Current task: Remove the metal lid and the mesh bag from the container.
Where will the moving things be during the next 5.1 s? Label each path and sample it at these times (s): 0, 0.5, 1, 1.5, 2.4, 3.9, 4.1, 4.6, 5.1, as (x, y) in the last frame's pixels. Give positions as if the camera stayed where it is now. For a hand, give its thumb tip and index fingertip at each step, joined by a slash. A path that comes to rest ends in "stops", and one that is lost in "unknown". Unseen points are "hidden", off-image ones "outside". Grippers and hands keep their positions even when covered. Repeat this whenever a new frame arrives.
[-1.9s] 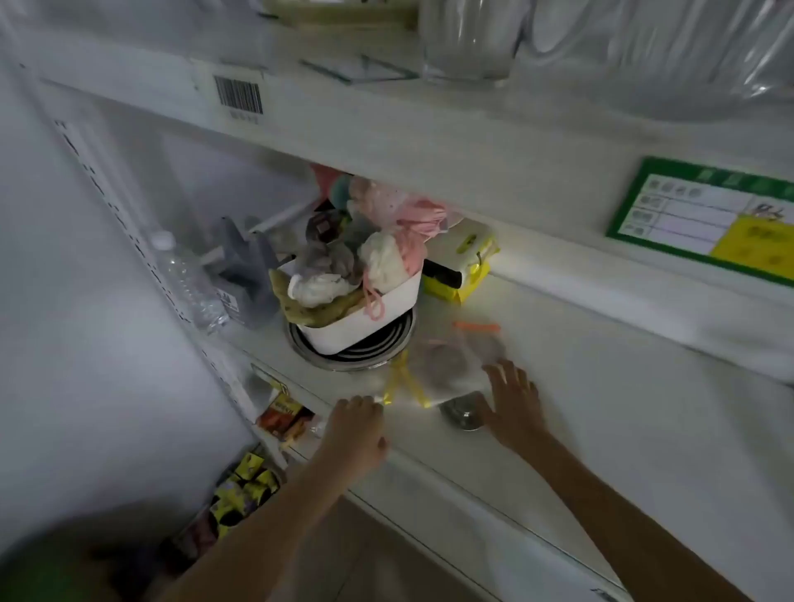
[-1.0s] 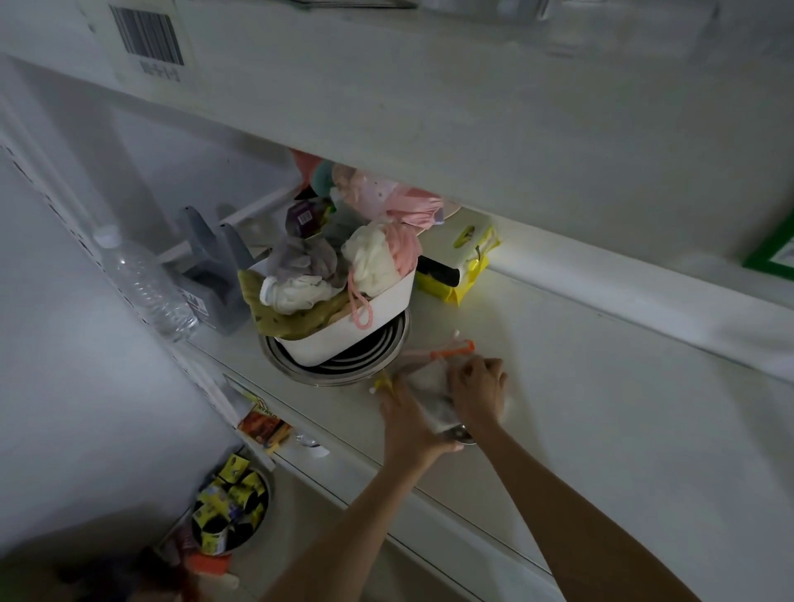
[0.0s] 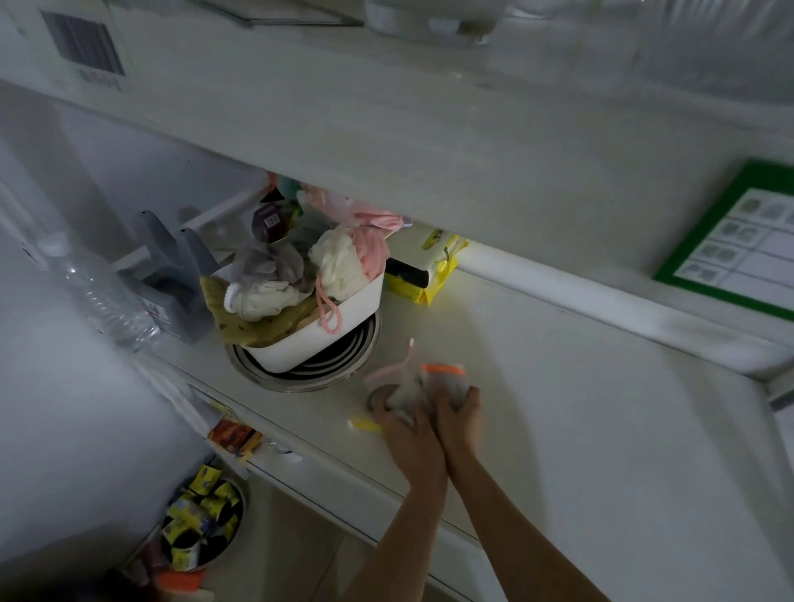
small metal lid: (447, 391) (450, 393) hidden hidden (522, 453) (577, 384) stops
medium metal lid: (390, 400) (395, 411) (416, 417) (438, 422) (470, 431) (488, 435) (516, 429) (569, 440) (557, 439)
large metal lid: (431, 439) (439, 463) (435, 494) (442, 513) (476, 523) (490, 539) (509, 537) (476, 511) (478, 511)
orange-trimmed mesh bag: (442, 392) (466, 408) (449, 444) (457, 468) (502, 479) (507, 490) (528, 488) (494, 460) (498, 458)
pink-trimmed mesh bag: (399, 387) (416, 408) hidden hidden hidden hidden hidden hidden hidden
left hand: (415, 400)/(395, 386) (416, 420)/(397, 399) (429, 415)/(429, 412) (455, 452)/(438, 420) (486, 468)/(479, 428) (499, 476)/(497, 436) (513, 479)/(512, 435) (483, 467)/(466, 434) (489, 467)/(468, 428)
right hand: (435, 387)/(449, 398) (462, 384)/(441, 396) (446, 417)/(456, 410) (479, 420)/(468, 417) (533, 438)/(521, 450) (500, 421)/(498, 430) (532, 421)/(525, 430) (597, 440)/(590, 450) (583, 440)/(596, 452)

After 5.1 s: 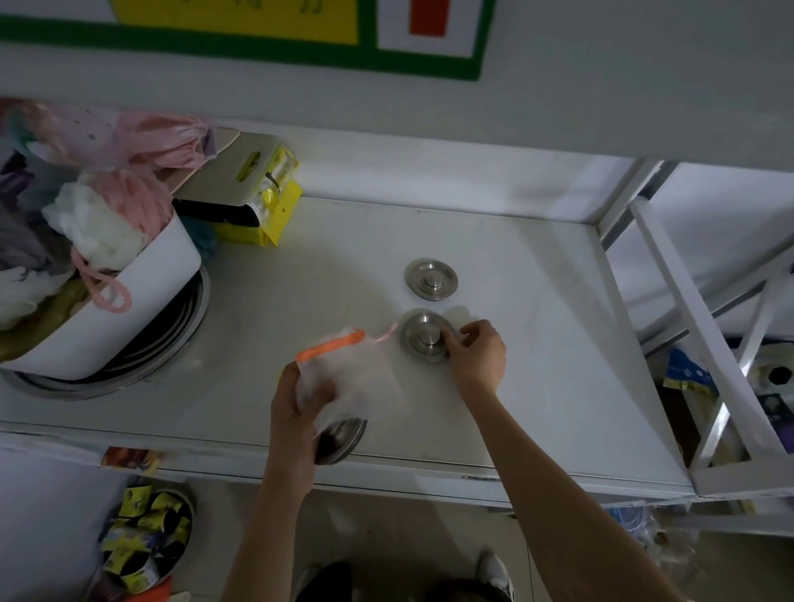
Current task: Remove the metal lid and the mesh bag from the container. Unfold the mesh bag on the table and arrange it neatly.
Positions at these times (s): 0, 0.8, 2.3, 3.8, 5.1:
large metal lid: (336, 436) (415, 388) hidden (415, 396) (415, 396)
orange-trimmed mesh bag: (350, 379) (305, 348) (508, 306) (515, 305) (515, 305)
pink-trimmed mesh bag: hidden hidden (443, 393) (506, 396) (587, 308)
yellow-trimmed mesh bag: hidden hidden hidden (490, 386) (533, 418)
yellow-trimmed mesh bag: hidden hidden hidden (476, 416) (507, 441)
left hand: (342, 390)/(323, 359) (275, 364)/(268, 360) (459, 391)/(427, 385) (496, 387)/(461, 338) (511, 408)/(513, 397)
right hand: (447, 329)/(461, 336) (433, 393)/(427, 399) (522, 275)/(537, 278) (521, 360)/(497, 366) (612, 305)/(603, 299)

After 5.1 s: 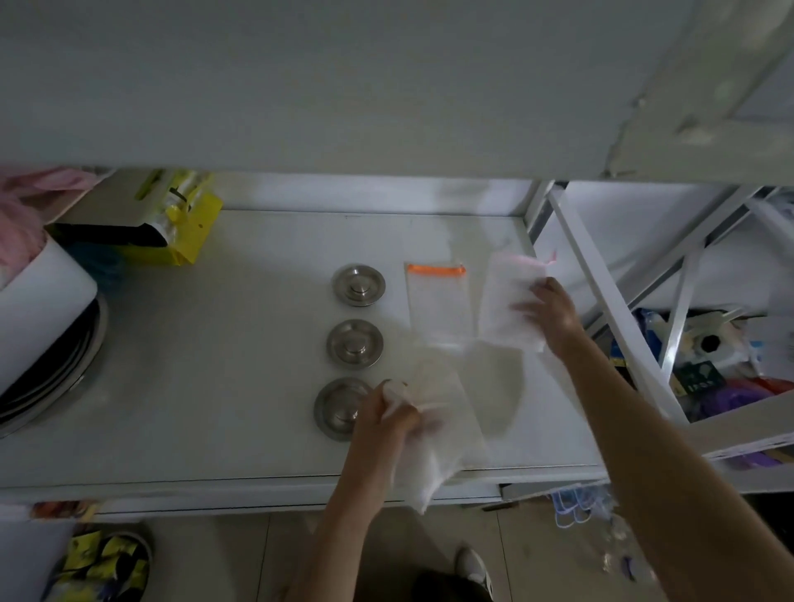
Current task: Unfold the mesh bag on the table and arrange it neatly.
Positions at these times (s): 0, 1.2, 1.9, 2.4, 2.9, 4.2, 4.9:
yellow-trimmed mesh bag: (444, 420) (438, 412) (463, 403) (462, 409) (445, 400) stops
yellow-trimmed mesh bag: (419, 447) (351, 412) (402, 405) (374, 394) (472, 419) (537, 406) (530, 397)
left hand: (423, 412)/(425, 400) (337, 377)/(338, 369) (392, 391)/(383, 372) (366, 377)/(355, 369) (477, 410)/(443, 366) (468, 440)/(465, 404) (477, 440)/(470, 402)
right hand: (532, 295)/(524, 290) (470, 399)/(463, 369) (491, 398)/(502, 359) (440, 419)/(431, 381) (504, 385)/(465, 399) (526, 420)/(533, 389) (503, 410)/(519, 373)

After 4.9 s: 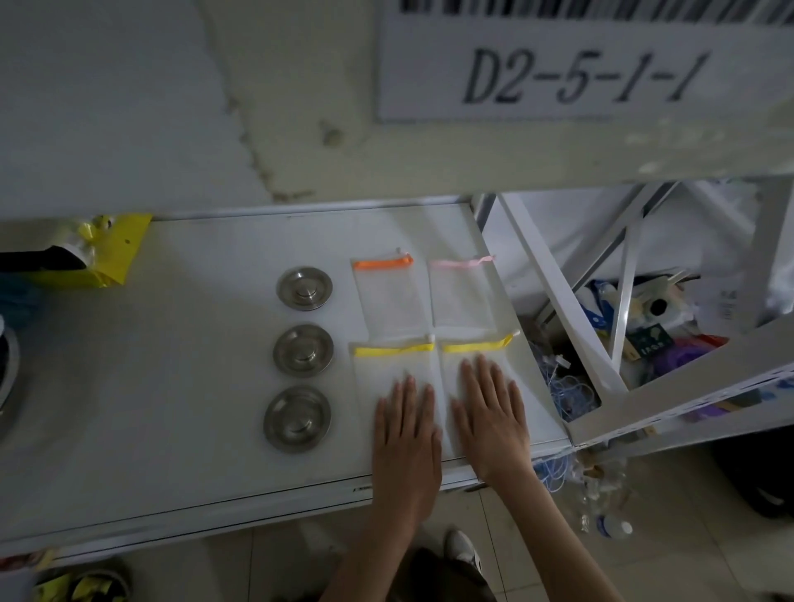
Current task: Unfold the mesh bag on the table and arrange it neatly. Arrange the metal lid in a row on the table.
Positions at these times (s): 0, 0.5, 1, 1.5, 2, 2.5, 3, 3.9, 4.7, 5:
large metal lid: (296, 418) (296, 418) (296, 418) (296, 418) (296, 418) (296, 418) (296, 418) (302, 421) (315, 410) (315, 408)
left hand: (434, 432)/(426, 394) (424, 348)/(408, 317) (407, 348)/(392, 322) (404, 350)/(386, 318) (428, 422)/(413, 387) (433, 414)/(417, 379) (433, 416)/(416, 380) (331, 436)/(277, 409) (346, 421)/(286, 402) (345, 418)/(285, 401)
right hand: (458, 399)/(471, 360) (460, 314)/(466, 286) (433, 318)/(437, 288) (434, 313)/(442, 283) (457, 397)/(463, 358) (450, 385)/(456, 347) (450, 389)/(457, 350) (284, 377)/(321, 329) (291, 369)/(322, 317) (293, 369)/(323, 317)

